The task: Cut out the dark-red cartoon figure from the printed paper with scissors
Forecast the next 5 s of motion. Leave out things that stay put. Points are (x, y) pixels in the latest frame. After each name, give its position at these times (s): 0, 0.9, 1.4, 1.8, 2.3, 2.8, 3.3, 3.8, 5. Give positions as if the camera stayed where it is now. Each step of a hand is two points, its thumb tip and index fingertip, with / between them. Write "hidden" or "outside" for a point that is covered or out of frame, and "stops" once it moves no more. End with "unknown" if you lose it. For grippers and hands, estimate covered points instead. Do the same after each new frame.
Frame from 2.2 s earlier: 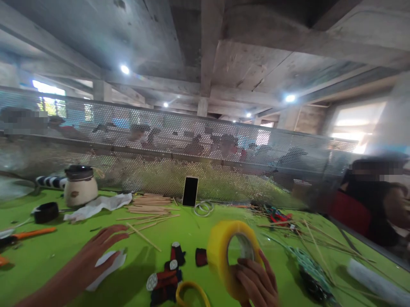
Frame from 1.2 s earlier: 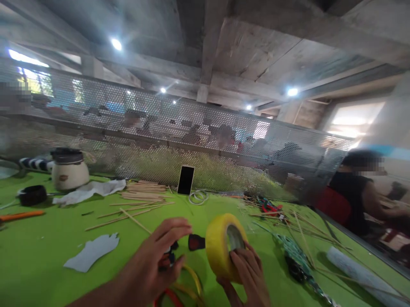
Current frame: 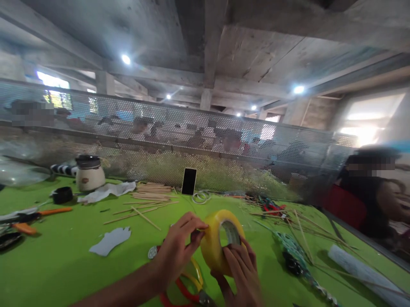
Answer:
yellow tape roll: (223, 241) (231, 238) (219, 245) (220, 242) (216, 241) (214, 247) stops
left hand: (204, 232)/(208, 231) (205, 237)/(201, 234) (200, 261)/(195, 253) (200, 259)/(195, 254) (200, 262)/(197, 254) (196, 247)/(193, 243) (195, 252)/(193, 248) (192, 256)/(192, 247) (192, 258)/(189, 253)
right hand: (216, 268)/(217, 251) (223, 262)/(216, 252) unknown

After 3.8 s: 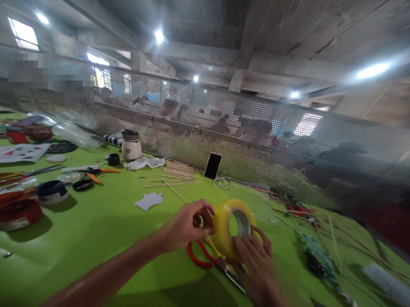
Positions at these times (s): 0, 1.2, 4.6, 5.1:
yellow tape roll: (233, 229) (232, 230) (88, 166) (88, 166)

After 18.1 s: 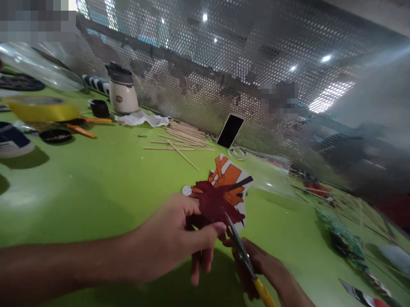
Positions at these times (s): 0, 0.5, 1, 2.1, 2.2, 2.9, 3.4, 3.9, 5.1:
scissors with red and yellow handles: (245, 258) (247, 258) (251, 260) (255, 262) (254, 262) (259, 263) stops
left hand: (229, 231)/(217, 251) (229, 227)/(220, 248) (229, 227)/(213, 254) (231, 231)/(213, 254) (232, 228)/(212, 251) (234, 230)/(219, 253) (233, 228)/(220, 250) (234, 230)/(222, 250) (235, 232)/(208, 265)
right hand: (236, 280)/(217, 249) outside/(219, 246) outside/(222, 245) outside/(230, 245) outside/(228, 246) outside/(236, 247) outside/(234, 247) outside/(234, 248) outside/(234, 249)

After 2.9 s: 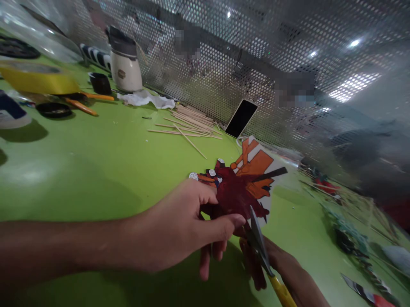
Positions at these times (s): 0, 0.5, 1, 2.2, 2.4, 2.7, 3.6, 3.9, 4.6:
left hand: (249, 223)/(234, 246) (249, 221)/(234, 243) (250, 223)/(236, 242) (251, 225)/(221, 258) (250, 225)/(215, 259) (251, 226)/(224, 258) (246, 225)/(229, 250) (244, 225)/(222, 259) (246, 221)/(221, 254)
right hand: outside/(240, 237) outside/(238, 236) outside/(238, 237) outside/(238, 238) outside/(241, 240) outside/(239, 239) outside/(247, 246) outside/(241, 245) outside/(238, 243)

